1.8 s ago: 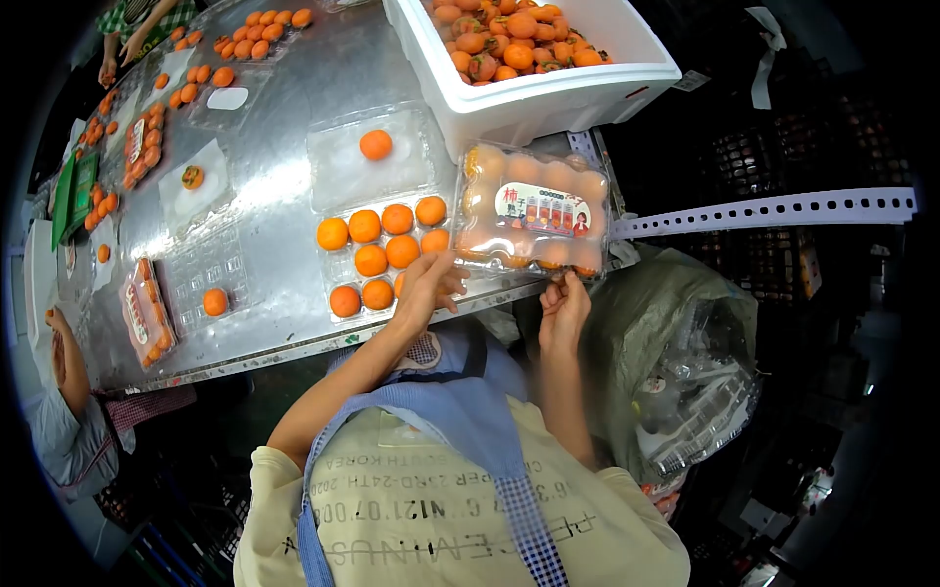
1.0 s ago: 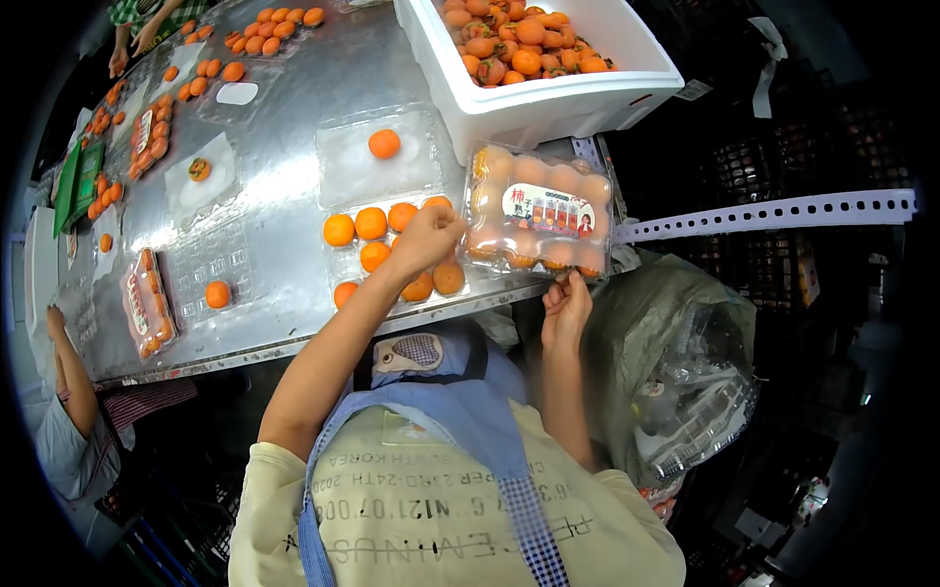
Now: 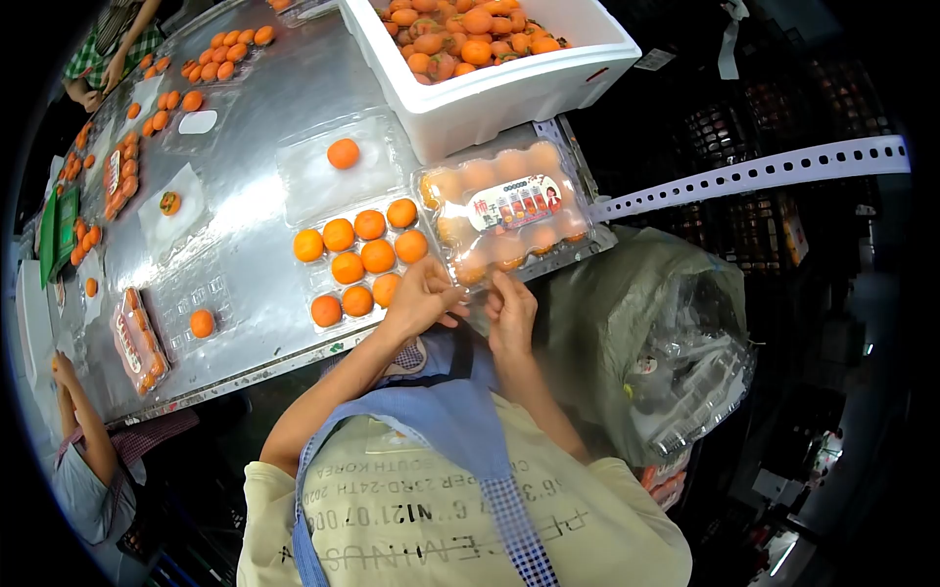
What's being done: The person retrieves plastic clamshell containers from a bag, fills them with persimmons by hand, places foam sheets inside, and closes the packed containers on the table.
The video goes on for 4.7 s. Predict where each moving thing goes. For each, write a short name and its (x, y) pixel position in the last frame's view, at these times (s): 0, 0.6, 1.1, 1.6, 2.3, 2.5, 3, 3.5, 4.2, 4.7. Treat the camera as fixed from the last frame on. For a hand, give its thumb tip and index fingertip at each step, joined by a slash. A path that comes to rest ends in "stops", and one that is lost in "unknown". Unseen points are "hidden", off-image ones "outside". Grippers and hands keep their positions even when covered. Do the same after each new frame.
labeled clear clamshell of persimmons: (507, 210) (516, 267) (276, 268) (235, 245) (242, 224) stops
left hand: (464, 291)/(453, 281) (490, 280)/(476, 235) (255, 314)/(245, 301) (221, 273)/(212, 267) (236, 240)/(219, 224) (368, 241)/(364, 212) (502, 260)/(522, 226) (500, 262)/(516, 220) (512, 252)/(517, 221) (520, 213)/(530, 180)
right hand: (499, 270)/(495, 282) (542, 335)/(536, 329) (494, 304)/(488, 300) (473, 294)/(470, 291) (534, 255)/(543, 249) (524, 255)/(528, 255) (520, 256)/(518, 252) (507, 254)/(507, 251) (505, 248)/(511, 238) (505, 248)/(507, 243)

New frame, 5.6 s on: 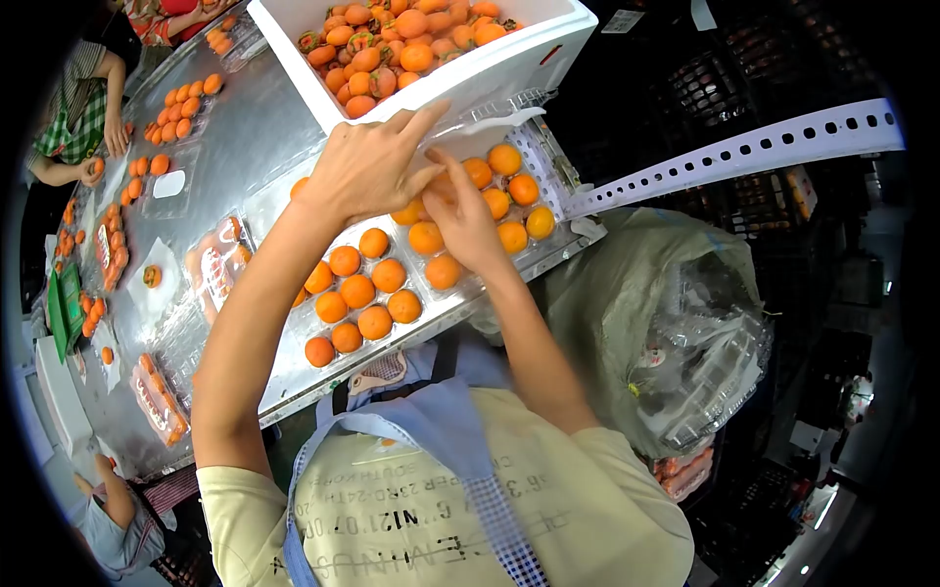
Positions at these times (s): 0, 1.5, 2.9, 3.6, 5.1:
labeled clear clamshell of persimmons: (479, 205) (457, 209) (464, 214) (468, 205) (460, 212)
orange persimmon: hidden (436, 187) (439, 188) (443, 251) (487, 190)
left hand: (435, 151)/(439, 110) (378, 130)/(401, 84) stops
right hand: (425, 196)/(434, 152) (486, 195)/(488, 181) (444, 198)/(445, 170) (429, 277)/(444, 220) (478, 209)/(494, 172)

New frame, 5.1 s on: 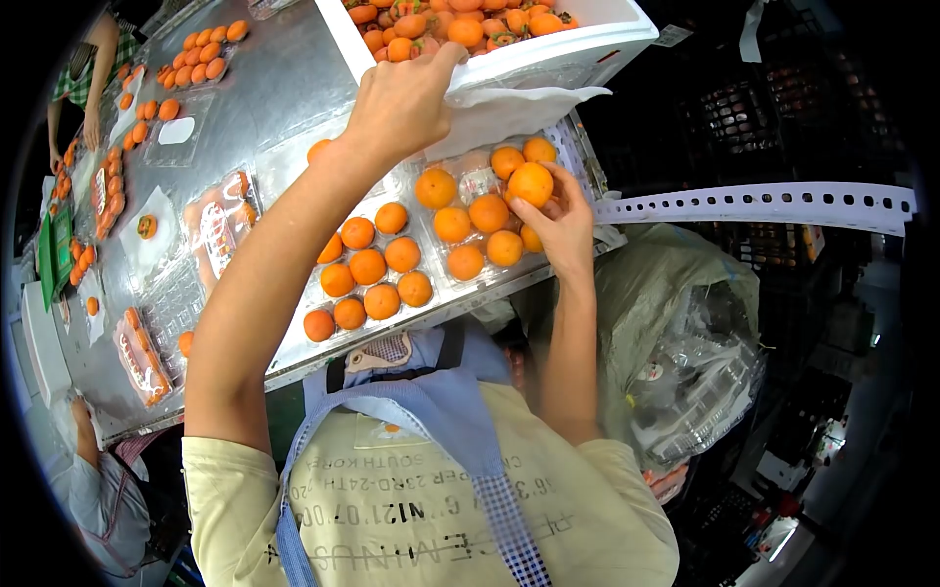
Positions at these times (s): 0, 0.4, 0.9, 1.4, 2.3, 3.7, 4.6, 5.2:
orange persimmon: (530, 185) (484, 170) (476, 194) (473, 173) (478, 177) (478, 177) hidden hidden
left hand: (430, 96)/(455, 60) (430, 98)/(456, 57) (428, 96)/(455, 59) (429, 97)/(456, 61) (433, 97)/(464, 55) (447, 95)/(479, 63) (476, 281)/(502, 250) (438, 279)/(405, 244)
right hand: (517, 202)/(536, 167) (484, 191)/(493, 151) (473, 212)/(486, 180) (481, 192)/(482, 158) (550, 240)/(561, 218) (524, 253)/(525, 240) (567, 263)/(563, 255) (565, 230)/(558, 231)

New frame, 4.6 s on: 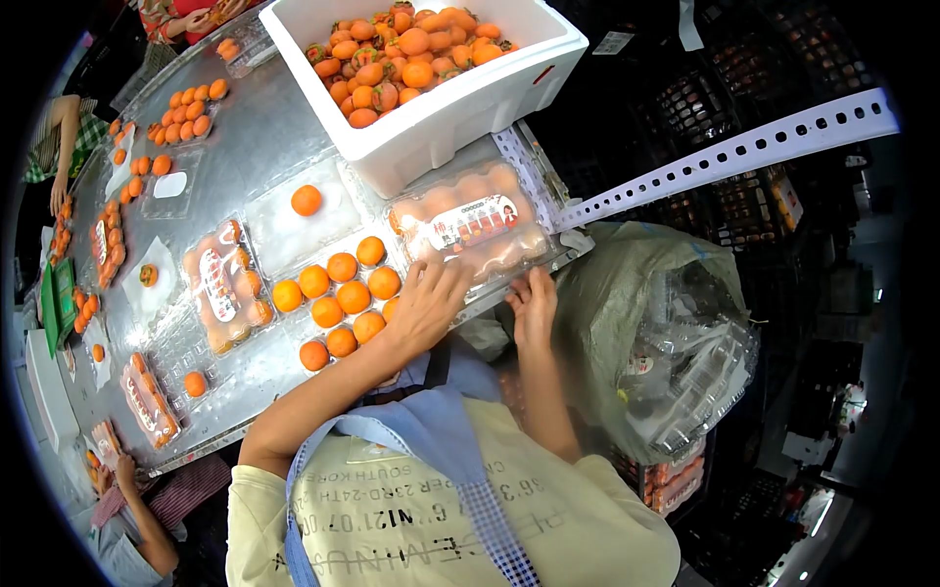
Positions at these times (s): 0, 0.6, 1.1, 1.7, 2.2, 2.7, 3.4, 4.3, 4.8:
labeled clear clamshell of persimmons: (226, 286) (226, 286) (226, 286) (226, 286) (225, 285) (219, 285) (227, 282) (285, 311) (444, 277)
labeled clear clamshell of persimmons: (470, 227) (440, 230) (426, 234) (430, 225) (372, 237) stops
left hand: (450, 296)/(468, 264) (416, 299)/(383, 271) (435, 287)/(427, 285) (429, 300)/(424, 285) (222, 345)/(208, 337) (208, 334)/(193, 323) (202, 310)/(206, 309) (213, 454)/(187, 364) (236, 394)/(238, 365)
right hand: (536, 271)/(534, 265) (529, 240)/(524, 242) (472, 276)/(460, 276) (480, 256)/(475, 258) (349, 344)/(350, 336) (233, 329)/(237, 312) (246, 325)/(251, 300) (279, 320)/(261, 311) (432, 283)/(371, 261)

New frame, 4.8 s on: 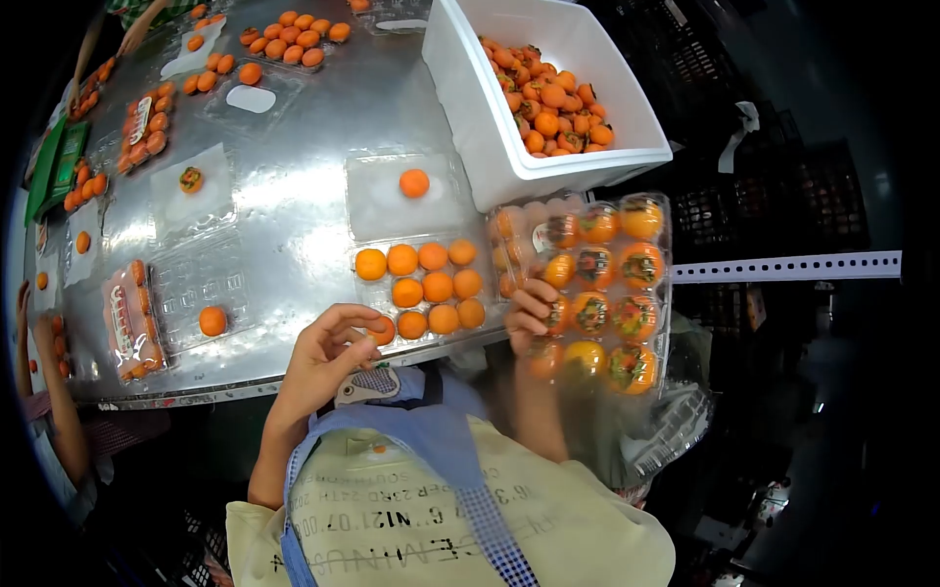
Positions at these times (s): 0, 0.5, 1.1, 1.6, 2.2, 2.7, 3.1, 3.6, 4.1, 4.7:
labeled clear clamshell of persimmons: (599, 293) (582, 264) (563, 239) stops
yellow-orange persimmon: (370, 264) (370, 264) (370, 264) (370, 264) (379, 263) (383, 255) (383, 212) (370, 204) stops
left hand: (372, 345)/(377, 315) (329, 323)/(330, 310) (347, 314)/(343, 303) (370, 303)/(363, 279) (372, 307)/(368, 293) (362, 309)/(366, 301) (360, 305)/(365, 301) (359, 303)/(363, 301) (280, 303)/(280, 293) (269, 315)/(272, 309)
right hand: (576, 295)/(540, 265) (606, 280)/(597, 269) (583, 266)/(563, 286) (528, 307)/(511, 331) (384, 279)/(379, 249) (385, 270)/(389, 238) (381, 227)/(391, 201) (399, 191)/(403, 176) (485, 308)/(484, 300) (434, 360)/(436, 352)

